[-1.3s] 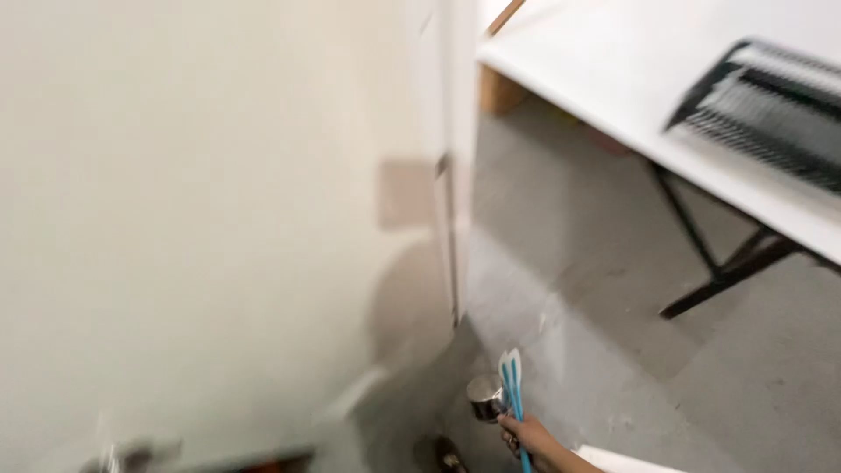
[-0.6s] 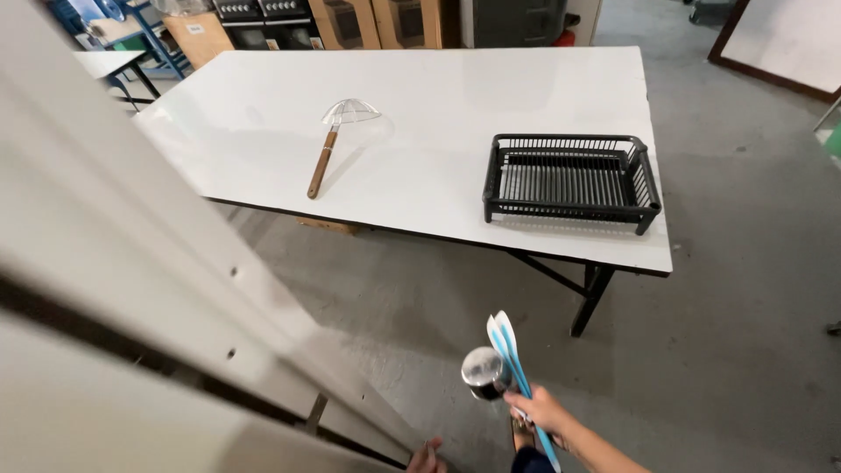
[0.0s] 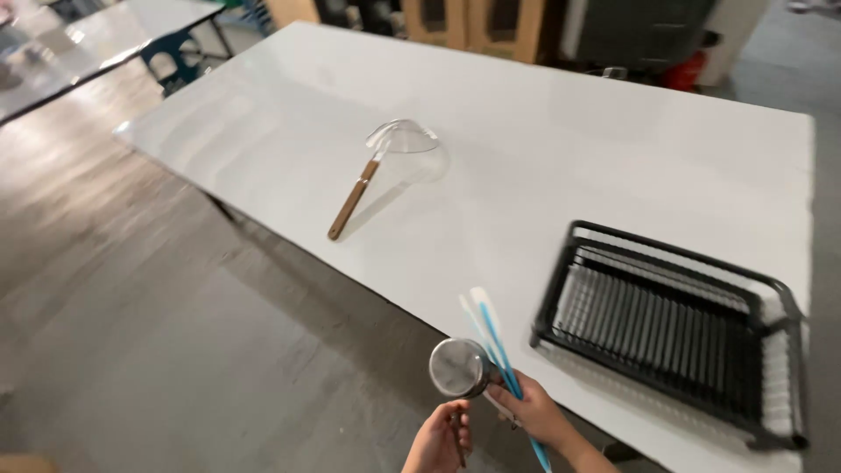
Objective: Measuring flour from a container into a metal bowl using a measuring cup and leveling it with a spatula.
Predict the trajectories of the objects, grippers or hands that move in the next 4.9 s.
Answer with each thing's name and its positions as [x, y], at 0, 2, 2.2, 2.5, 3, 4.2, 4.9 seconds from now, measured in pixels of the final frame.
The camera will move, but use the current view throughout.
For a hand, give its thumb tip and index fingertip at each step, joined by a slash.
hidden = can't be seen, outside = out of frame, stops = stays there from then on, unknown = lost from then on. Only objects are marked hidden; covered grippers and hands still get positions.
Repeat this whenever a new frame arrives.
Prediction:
steel measuring cup set: [461, 368] [83, 325] [51, 305] [7, 278] outside [76, 22] outside
steel measuring spoon set: [457, 440] hidden hidden hidden hidden [97, 35] [197, 4]
blue silicone spatula: [503, 374] [201, 252] [174, 214] [82, 156] [86, 164] [153, 59] [228, 13]
blue silicone spatula: [510, 372] [203, 248] [177, 211] [85, 154] [88, 163] [154, 58] [229, 12]
left hand: [449, 405]/[463, 411] [114, 311]/[116, 314] unknown
right hand: [490, 394]/[489, 392] [211, 258]/[214, 258] [181, 223]/[184, 219] [83, 160]/[88, 163] [87, 172]/[91, 175] [146, 62]/[150, 65] [220, 16]/[224, 19]

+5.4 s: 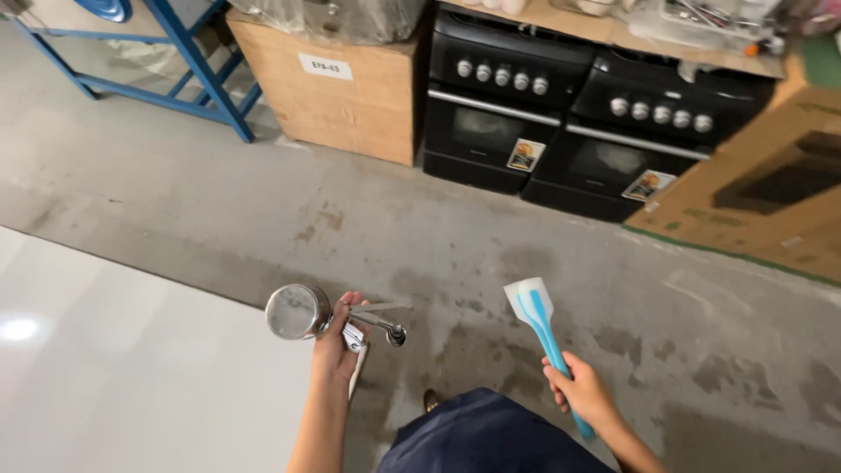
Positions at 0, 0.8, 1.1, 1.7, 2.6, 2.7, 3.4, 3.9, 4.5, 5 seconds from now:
steel measuring cup set: [300, 313] [216, 285] [174, 262] [26, 136] outside outside outside outside outside outside
steel measuring spoon set: [381, 323] [280, 229] [231, 209] [54, 94] outside outside outside outside outside outside
blue silicone spatula: [551, 347] [372, 132] [273, 133] [58, 82] outside outside outside outside outside outside
blue silicone spatula: [556, 346] [373, 129] [272, 130] [61, 81] outside outside outside outside outside outside
left hand: [344, 309]/[351, 298] [248, 252]/[244, 252] [195, 226]/[189, 229] [57, 108]/[56, 109] outside outside outside outside outside outside
right hand: [549, 372]/[544, 368] [374, 144]/[382, 147] [286, 139]/[296, 139] [60, 89]/[65, 103] outside outside outside outside outside outside

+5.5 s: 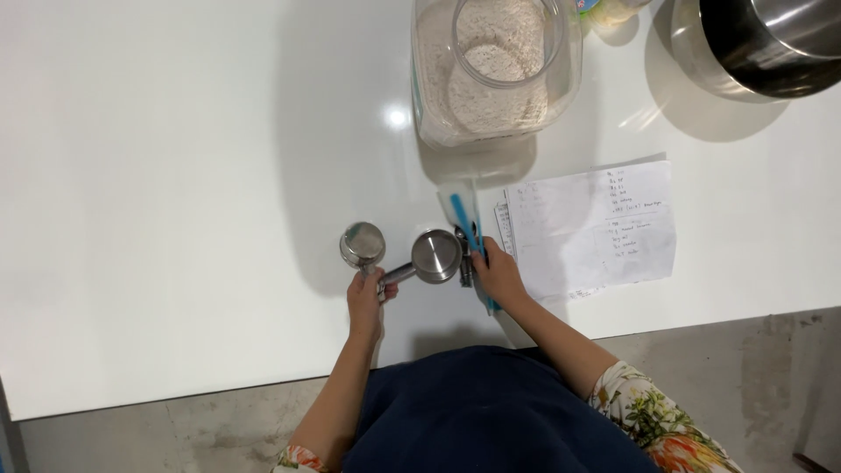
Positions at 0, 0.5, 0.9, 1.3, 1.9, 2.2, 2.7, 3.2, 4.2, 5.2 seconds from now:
steel measuring cup set: [401, 255] [388, 266] [402, 273] [402, 273] [402, 273] [402, 273] [402, 273] [402, 273] [406, 262] [376, 249]
tall steel mixer bowl: [778, 37] [778, 37] outside outside outside outside [822, 94] [803, 121] stops
wide steel mixing bowl: [736, 59] [736, 59] [736, 59] [736, 59] [743, 29] [792, 64] [504, 49] [238, 162] [277, 147] [277, 147]
left hand: [378, 271]/[382, 273] [393, 297]/[378, 294] [443, 257]/[427, 246] [605, 191]/[607, 168] [697, 127]/[703, 117] [744, 150]/[770, 134] [495, 221]/[512, 217] [297, 239]/[293, 223] [401, 269]/[382, 243] [382, 279]/[397, 282]
right hand: [478, 252]/[481, 248] [608, 177]/[607, 160] [774, 80]/[788, 66] outside outside [835, 165]/outside [786, 165]/[819, 124] [498, 293]/[490, 286] [420, 289]/[416, 295] [461, 257]/[469, 257]

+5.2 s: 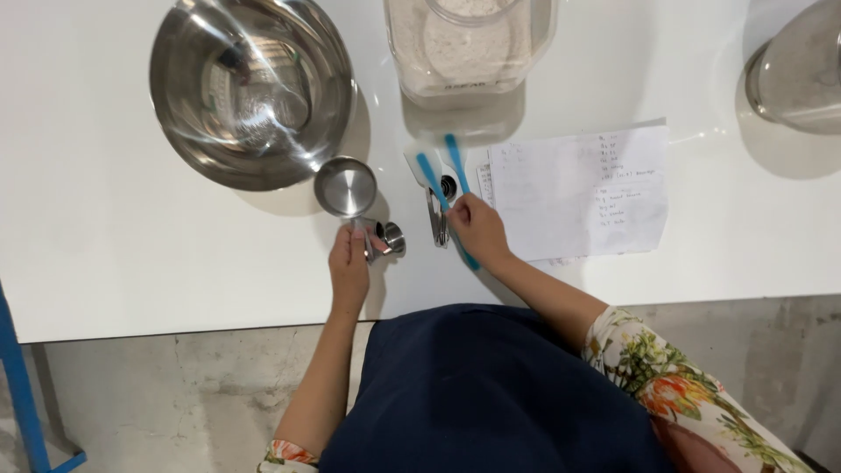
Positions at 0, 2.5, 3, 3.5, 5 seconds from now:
steel measuring cup set: [355, 201] hidden hidden [462, 31] outside
blue silicone spatula: [444, 205] [454, 274] [455, 271] [455, 274] outside
right hand: [444, 216]/[452, 217] [486, 292]/[481, 285] [487, 289]/[482, 283] [488, 289]/[483, 285] [601, 33]/outside

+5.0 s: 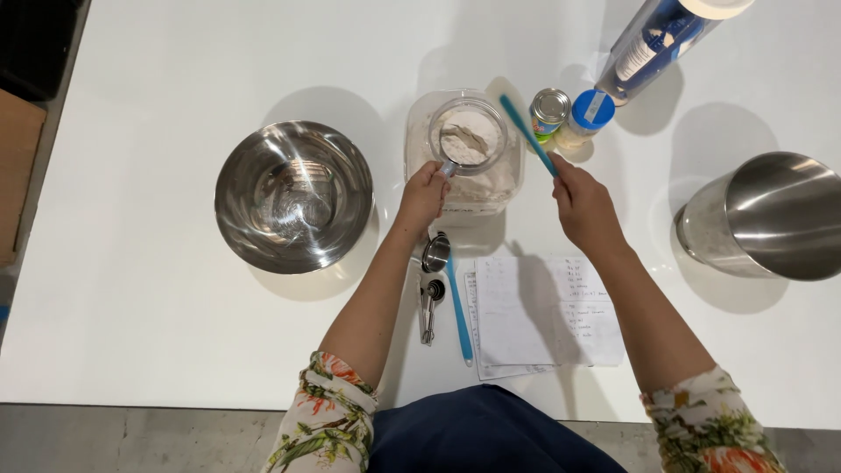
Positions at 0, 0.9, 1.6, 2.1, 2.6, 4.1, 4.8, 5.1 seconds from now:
steel measuring cup set: [460, 151] [459, 148] [462, 147] [464, 146] [403, 152] [461, 155] stops
blue silicone spatula: [536, 145] [512, 152] [503, 148] [555, 132] [604, 176] [587, 178] [534, 159] [525, 165]
left hand: [442, 172]/[453, 173] [443, 172]/[455, 173] [443, 173]/[454, 173] [448, 164]/[450, 161] [469, 156]/[465, 154] [442, 157]/[442, 170] [442, 155]/[450, 163] [447, 153]/[452, 162]
right hand: [557, 184]/[551, 155] [540, 192]/[533, 163] [532, 183]/[521, 156] [577, 162]/[576, 147] [621, 217]/[614, 204] [601, 227]/[594, 204] [561, 193]/[551, 168] [553, 199]/[543, 175]

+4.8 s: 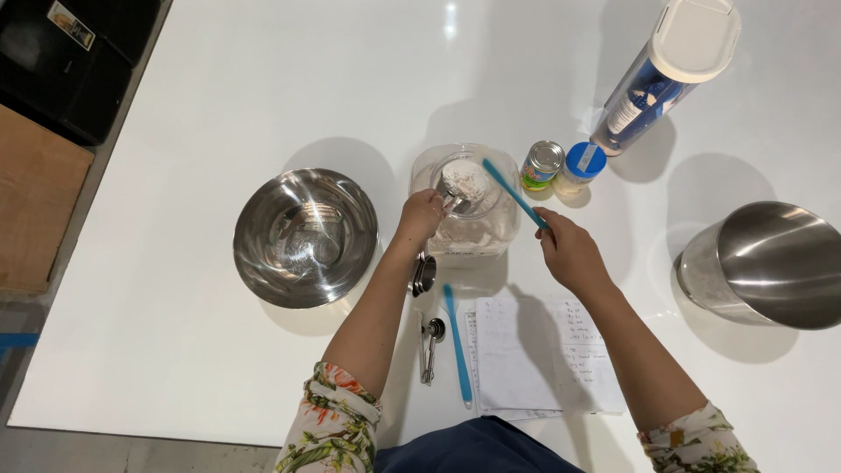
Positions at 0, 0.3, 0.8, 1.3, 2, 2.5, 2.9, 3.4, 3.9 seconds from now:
steel measuring cup set: [457, 191] [458, 193] [458, 195] [458, 192] [455, 192] [458, 190] [459, 190] [459, 185] [421, 183]
blue silicone spatula: [520, 202] [512, 207] [500, 212] [501, 208] [494, 221] [516, 208] [507, 207] [522, 205] [520, 211]
left hand: [439, 197]/[446, 205] [443, 195]/[449, 204] [445, 197]/[448, 207] [441, 197]/[446, 207] [436, 199]/[441, 205] [435, 200]/[442, 211] [436, 200]/[443, 210] [438, 194]/[444, 204] [389, 201]/[403, 208]
right hand: [546, 233]/[536, 211] [538, 239]/[529, 217] [526, 242]/[516, 219] [525, 239]/[517, 217] [522, 255]/[513, 230] [539, 243]/[533, 219] [533, 242]/[525, 217] [543, 238]/[538, 212] [540, 247]/[537, 222]

